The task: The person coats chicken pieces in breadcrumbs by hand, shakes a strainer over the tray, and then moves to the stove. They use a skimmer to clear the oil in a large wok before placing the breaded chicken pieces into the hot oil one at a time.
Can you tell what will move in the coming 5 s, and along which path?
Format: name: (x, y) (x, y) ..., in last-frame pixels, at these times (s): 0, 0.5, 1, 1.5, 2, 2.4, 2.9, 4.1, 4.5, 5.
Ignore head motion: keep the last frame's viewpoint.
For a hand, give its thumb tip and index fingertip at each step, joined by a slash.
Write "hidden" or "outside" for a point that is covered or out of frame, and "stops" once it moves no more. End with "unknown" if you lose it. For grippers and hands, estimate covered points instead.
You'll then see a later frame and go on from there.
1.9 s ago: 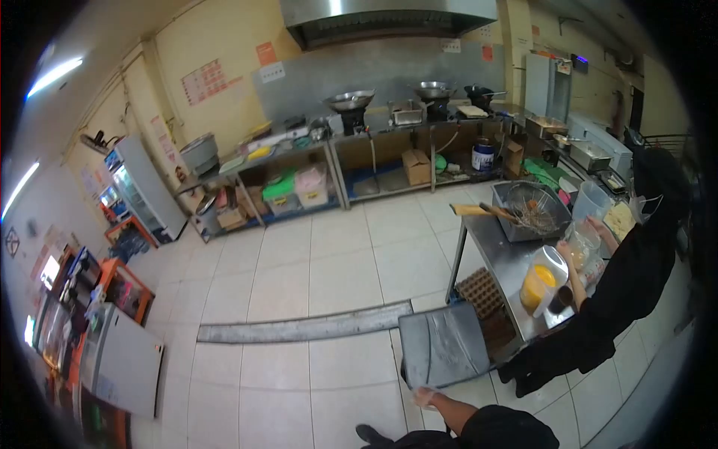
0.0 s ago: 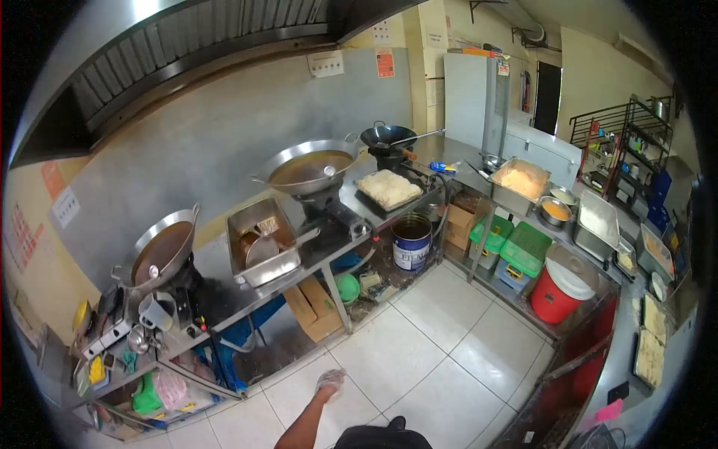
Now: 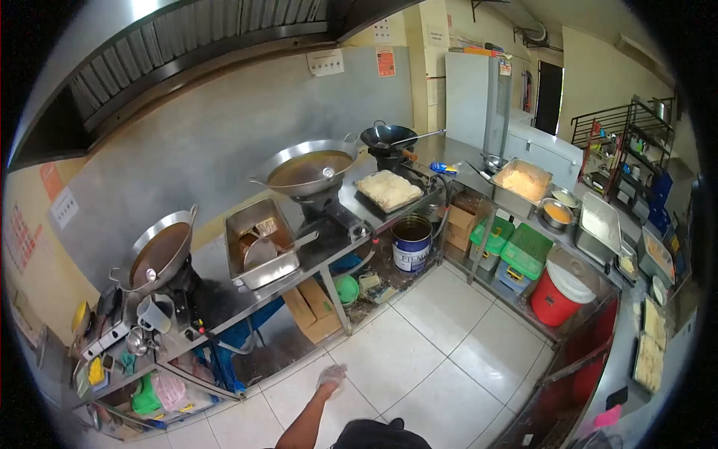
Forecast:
round mesh skimmer with metal handle: (260, 251) (260, 251) (260, 251) (260, 251) (260, 251) (262, 254) (250, 246) (328, 130) (323, 153) (295, 176)
left hand: (340, 376)/(341, 372) (360, 251)/(363, 253) (357, 234)/(358, 236) (358, 234)/(359, 239) (362, 218)/(358, 223) (366, 225)/(359, 229) (362, 229)/(353, 232) (358, 221)/(354, 231) stops
right hand: (449, 443)/(447, 446) (470, 355)/(472, 358) (468, 298)/(469, 301) (471, 236)/(471, 237) (394, 216)/(392, 219) (301, 222)/(302, 232) (303, 212)/(301, 213) (356, 133)/(354, 134) (349, 150)/(349, 151) (328, 155)/(324, 159)

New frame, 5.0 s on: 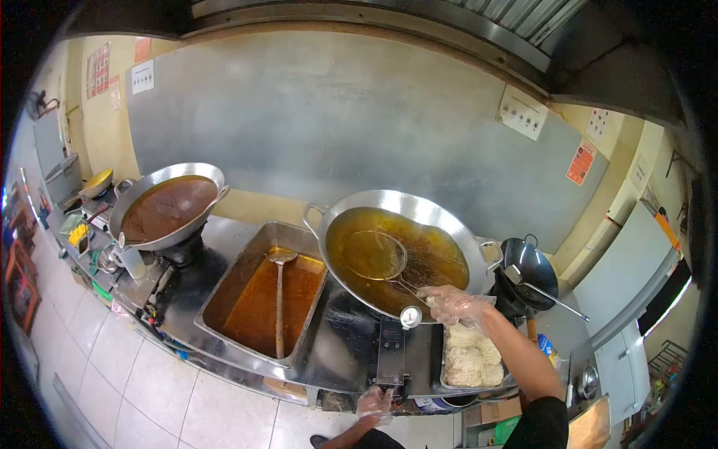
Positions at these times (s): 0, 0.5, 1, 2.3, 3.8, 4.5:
round mesh skimmer with metal handle: (375, 256) (384, 235) (435, 246) (371, 247) (273, 303) hidden
left hand: (392, 392)/(380, 396) (389, 394)/(381, 397) (392, 394)/(381, 396) (387, 395)/(384, 395) (394, 402)/(390, 402) (405, 390)/(402, 396)
right hand: (433, 306)/(422, 297) (425, 263)/(430, 262) (468, 287)/(474, 290) (439, 300)/(426, 285) (318, 359)/(319, 366) (513, 414)/(502, 412)

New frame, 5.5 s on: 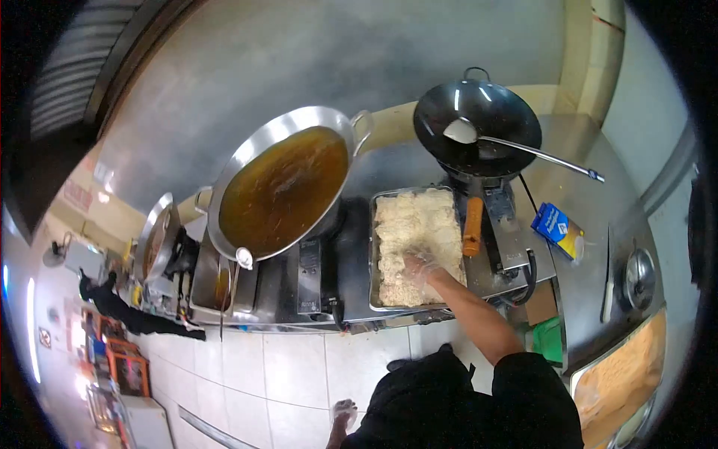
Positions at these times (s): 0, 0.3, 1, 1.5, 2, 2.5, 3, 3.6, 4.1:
breaded chicken piece: hidden hidden hidden hidden hidden (398, 257) (394, 265) (408, 264) (395, 271)
left hand: (350, 402)/(353, 403) (358, 418)/(359, 418) (328, 391)/(332, 392) (335, 399)/(337, 401) (333, 396)/(335, 397) (337, 398)/(340, 400) (336, 397)/(338, 397) (339, 397)/(342, 397) (344, 401)/(345, 401)
right hand: (402, 271)/(408, 260) (406, 265)/(408, 249) (396, 271)/(395, 261) (403, 248)/(403, 242) (411, 270)/(418, 256) (386, 269)/(394, 259) (401, 269)/(403, 262) (400, 300)/(405, 285) (390, 291)/(387, 281)

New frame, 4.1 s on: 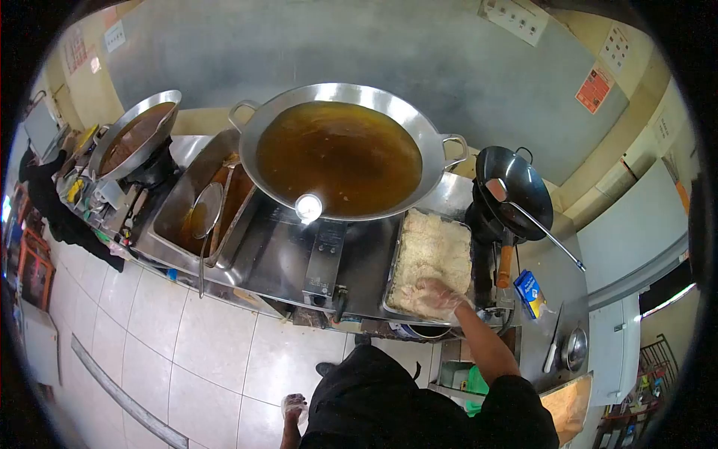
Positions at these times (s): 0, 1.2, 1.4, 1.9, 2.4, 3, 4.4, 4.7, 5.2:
breaded chicken piece: hidden hidden hidden (439, 232) (429, 244) (430, 250) (424, 259) stops
breaded chicken piece: hidden hidden hidden hidden hidden hidden (452, 222) (438, 218) (439, 229)
left hand: (303, 396)/(303, 396) (291, 398)/(294, 398) (303, 411)/(301, 411) (301, 377)/(300, 378) (313, 380)/(314, 383) stops
right hand: (422, 297)/(420, 287) (432, 231)/(431, 220) (431, 221)/(433, 217) (439, 236)/(438, 223) (425, 238)/(427, 234) (443, 245)/(441, 236) (457, 219)/(458, 218) (446, 223)/(446, 214) (461, 241)/(464, 240)

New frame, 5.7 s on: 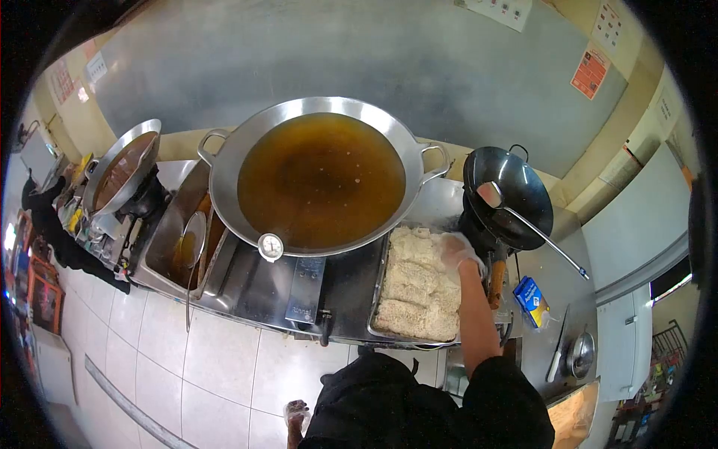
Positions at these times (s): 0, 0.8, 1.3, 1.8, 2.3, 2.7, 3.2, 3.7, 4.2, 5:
breaded chicken piece: hidden hidden hidden (448, 293) (424, 273) (414, 273) stops
right hand: (446, 246)/(446, 245) (455, 264)/(457, 256) (444, 277)/(448, 271) (449, 289)/(450, 286) (443, 266)/(450, 253) (447, 253)/(452, 243) (446, 245)/(450, 238) (459, 239)/(461, 233) (455, 264)/(455, 263) (470, 282)/(458, 276)

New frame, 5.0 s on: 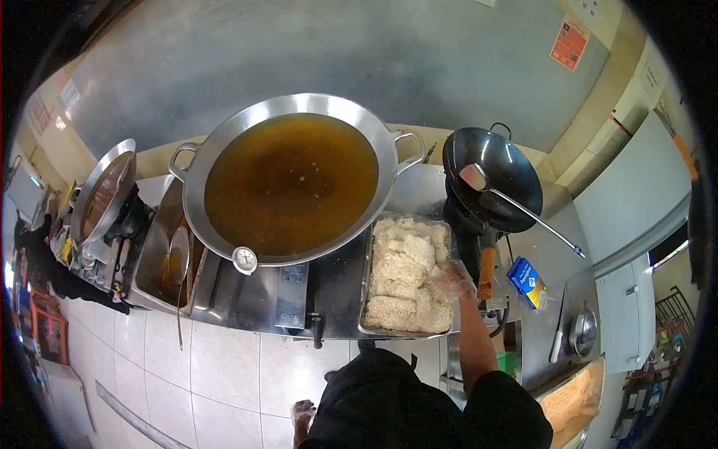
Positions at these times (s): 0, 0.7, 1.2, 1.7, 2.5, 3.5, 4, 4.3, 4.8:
breaded chicken piece: (438, 281) (438, 247) (436, 246) (435, 248) (438, 279) (413, 262) stops
breaded chicken piece: hidden hidden hidden hidden hidden (429, 307) (440, 288) (435, 290) (439, 282)
left hand: (313, 402)/(311, 402) (303, 396)/(303, 394) (309, 405)/(308, 403) (308, 399)/(306, 396) (305, 397)/(306, 396) (302, 392)/(302, 392) (309, 398)/(308, 397) (303, 391)/(304, 391) (308, 398)/(308, 397)
right hand: (459, 271)/(446, 265) (447, 252)/(448, 245) (438, 258)/(443, 243) (439, 261)/(439, 246) (439, 277)/(443, 265) (434, 318)/(436, 304) (464, 293)/(459, 279) (432, 298)/(439, 283) (439, 296)/(445, 288)

